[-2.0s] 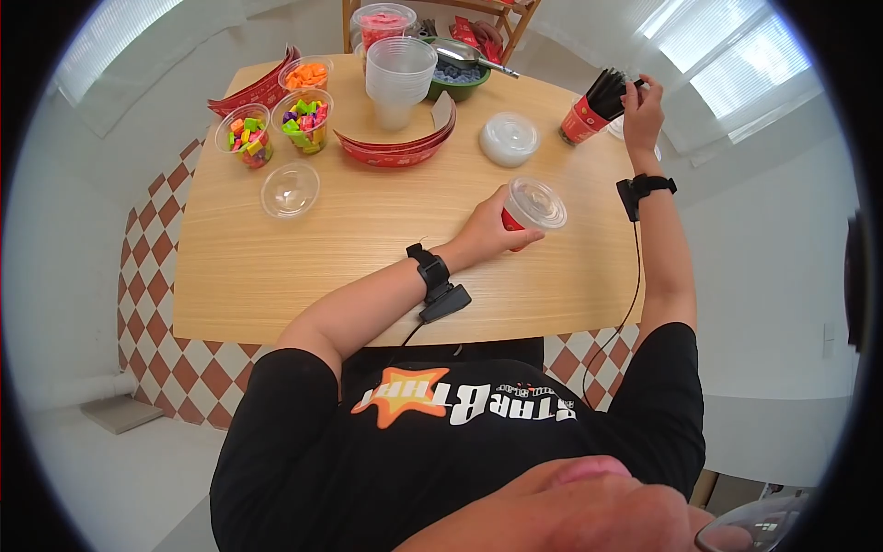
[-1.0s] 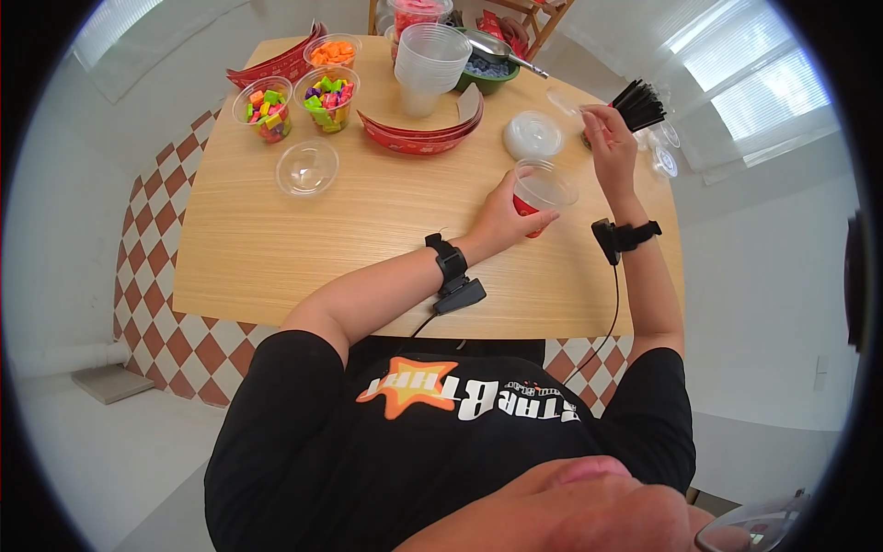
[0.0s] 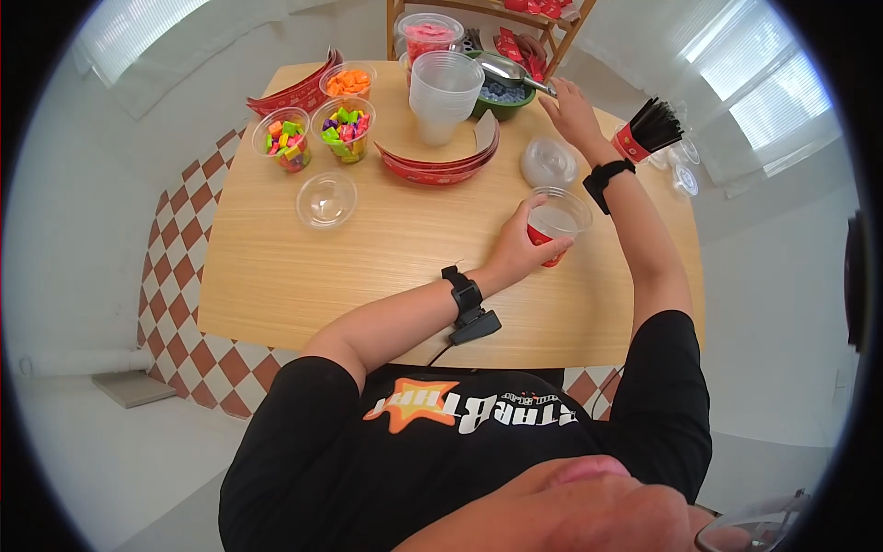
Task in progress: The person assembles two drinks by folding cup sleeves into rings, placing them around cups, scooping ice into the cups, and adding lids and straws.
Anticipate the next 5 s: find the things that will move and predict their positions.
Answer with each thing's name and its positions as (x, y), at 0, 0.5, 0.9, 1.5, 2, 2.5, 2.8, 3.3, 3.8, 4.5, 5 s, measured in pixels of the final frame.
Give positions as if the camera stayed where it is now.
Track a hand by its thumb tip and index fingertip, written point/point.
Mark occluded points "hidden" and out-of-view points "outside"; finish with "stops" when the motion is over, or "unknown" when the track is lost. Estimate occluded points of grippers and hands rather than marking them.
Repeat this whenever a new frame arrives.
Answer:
clear plastic cup: (557, 219) (557, 222) (555, 222) (553, 224) (553, 222) (553, 215) (552, 213) (550, 209) (565, 181) (531, 58) (511, 33)
red paper cup sleeve: (542, 240) (543, 240) (542, 241) (542, 242) (541, 240) (540, 235) (539, 234) (537, 231) (538, 229) (546, 218) (546, 218)
metal ice scoop: (505, 70) (515, 53) (501, 59) (504, 67) (509, 64) (502, 65) stops
right hand: (540, 97)/(551, 79) (553, 66)/(554, 57) (545, 70)/(538, 55) (541, 68)/(535, 63) (550, 76)/(546, 64) (540, 92)/(538, 75) (550, 101)/(552, 80) (547, 192)/(556, 194) (569, 160)/(562, 161) (529, 50)/(524, 44) (533, 24)/(533, 3)

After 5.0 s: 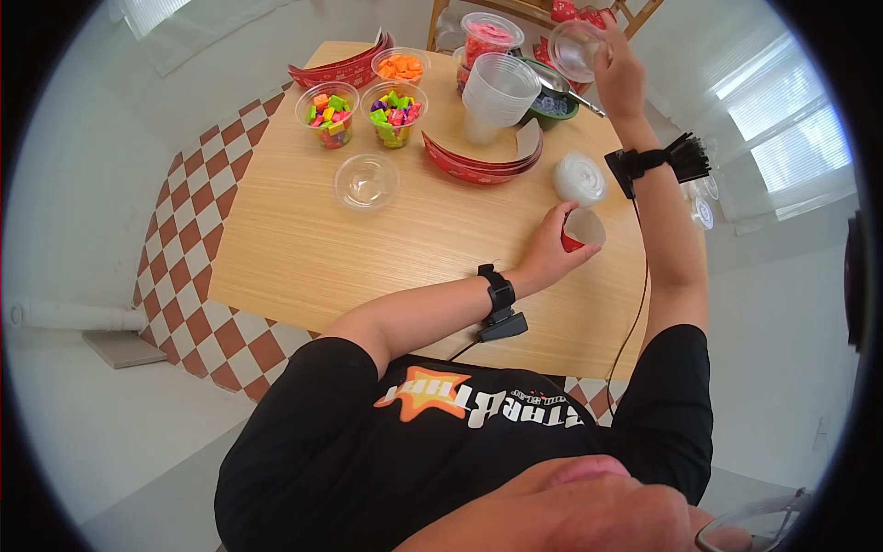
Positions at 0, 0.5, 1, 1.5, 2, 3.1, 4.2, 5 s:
clear plastic cup: (575, 51) (506, 81) stops
red paper cup sleeve: (579, 232) (578, 233) (588, 252) (607, 311) (588, 341) (580, 356) (529, 407) (526, 413)
left hand: (595, 247)/(574, 203) (596, 249)/(573, 202) (598, 271)/(596, 214) (607, 325)/(625, 277) (572, 350)/(611, 312) (563, 382)/(599, 318) (599, 313)/(585, 343) (600, 321)/(583, 349)
right hand: (596, 46)/(599, 26) (547, 53)/(551, 42) (602, 227)/(584, 232) (610, 337)/(628, 277) (591, 370)/(615, 309) (574, 390)/(599, 337) (598, 330)/(595, 325) (596, 337)/(597, 333)

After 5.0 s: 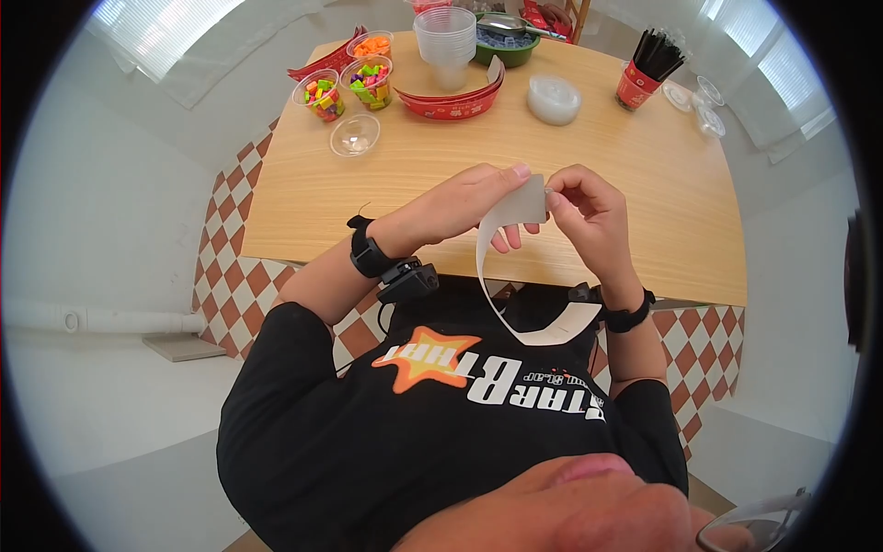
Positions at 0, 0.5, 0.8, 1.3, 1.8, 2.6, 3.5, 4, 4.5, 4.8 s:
red paper cup sleeve: (487, 287) (479, 291) (479, 291) (478, 289) (477, 290) (506, 195) (477, 120) (479, 101) (460, 99) (460, 99)
left hand: (525, 163)/(540, 214) (526, 164)/(539, 219) (528, 166)/(537, 221) (529, 170)/(537, 220) (524, 163)/(534, 215) (457, 188)/(465, 179) (469, 129)/(462, 95) (466, 109)/(462, 106) (525, 134)/(524, 107) (552, 199)/(556, 173)
right hand: (550, 198)/(550, 194) (549, 202)/(546, 197) (547, 204)/(549, 201) (541, 200)/(548, 199) (543, 194)/(542, 191) (558, 164)/(559, 160) (565, 222)/(567, 202) stops

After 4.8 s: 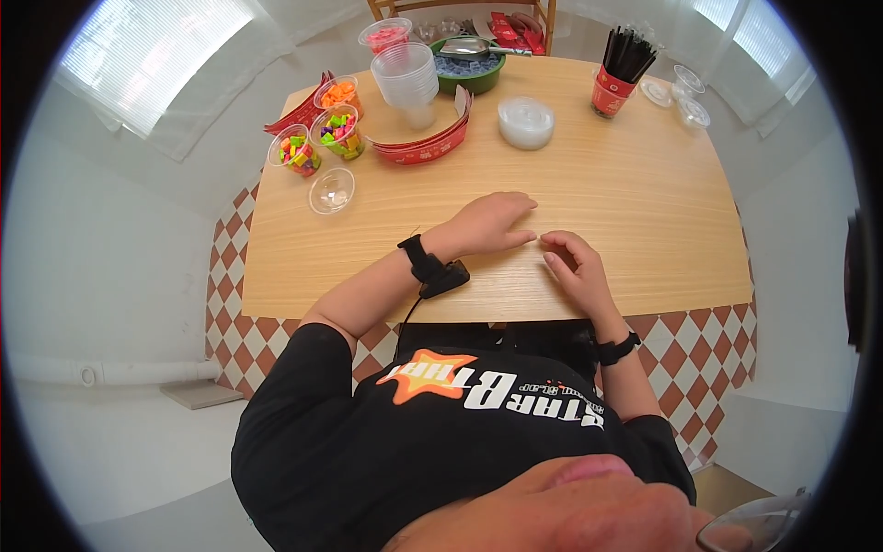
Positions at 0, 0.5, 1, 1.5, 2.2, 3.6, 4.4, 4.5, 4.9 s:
left hand: (532, 235)/(533, 206) (526, 242)/(518, 223) stops

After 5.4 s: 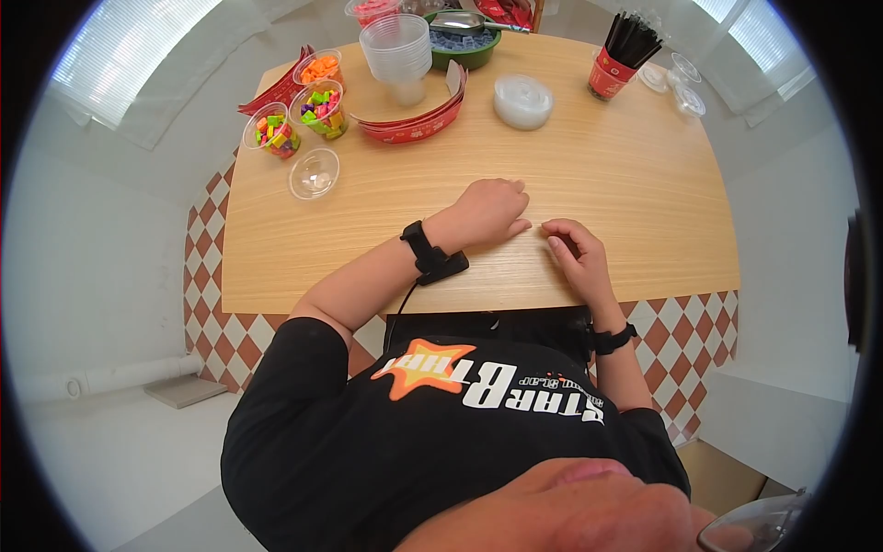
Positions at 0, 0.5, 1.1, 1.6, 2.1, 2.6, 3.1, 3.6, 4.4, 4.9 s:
red paper cup sleeve: (414, 130) (414, 130) (414, 130) (414, 130) (409, 132) (409, 131) (412, 129) (429, 135) (585, 223) (562, 231)
left hand: (523, 225)/(513, 209) (527, 226)/(512, 210) (524, 222)/(510, 211) (526, 220)/(510, 210) (528, 220)/(511, 211) (528, 219)/(511, 208) (528, 217)/(510, 209) (531, 224)/(514, 203) (538, 215)/(528, 121) (542, 279)/(580, 244)
right hand: (553, 241)/(548, 228) (553, 240)/(550, 229) (565, 147)/(557, 122) (450, 66)/(447, 56) (447, 125)/(439, 110) (431, 127)/(434, 118) (430, 123)/(433, 115) (463, 135)/(461, 126) (663, 218)/(660, 175) (573, 293)/(630, 202)

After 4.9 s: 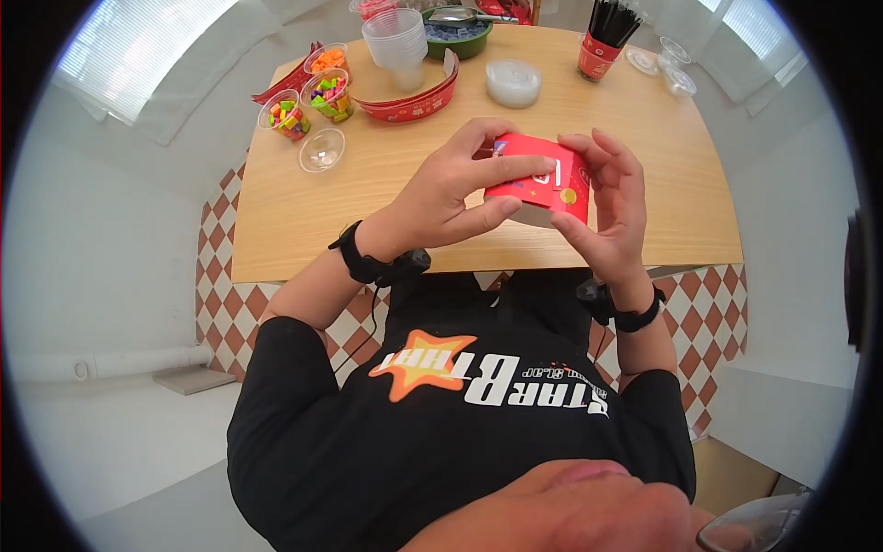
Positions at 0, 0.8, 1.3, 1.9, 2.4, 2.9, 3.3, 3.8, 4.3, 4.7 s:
red paper cup sleeve: (544, 179) (531, 174) (524, 170) (508, 184) (480, 164) (481, 165) (475, 124) (480, 126) (487, 171) (481, 179)
left hand: (516, 203)/(547, 167) (511, 201)/(537, 162) (506, 200)/(534, 162) (504, 178)/(517, 140) (471, 136)/(468, 132) (476, 140)/(479, 131) (493, 137)/(475, 86) (499, 153)/(483, 89) (493, 119)/(495, 139) (498, 134)/(498, 155)
right hand: (548, 218)/(592, 130) (538, 213)/(574, 119) (533, 215)/(571, 116) (513, 163)/(528, 112) (500, 135)/(496, 124) (500, 139)/(503, 136) (499, 118)/(491, 107) (516, 126)/(505, 102) (500, 136)/(509, 130) (495, 142)/(513, 138)

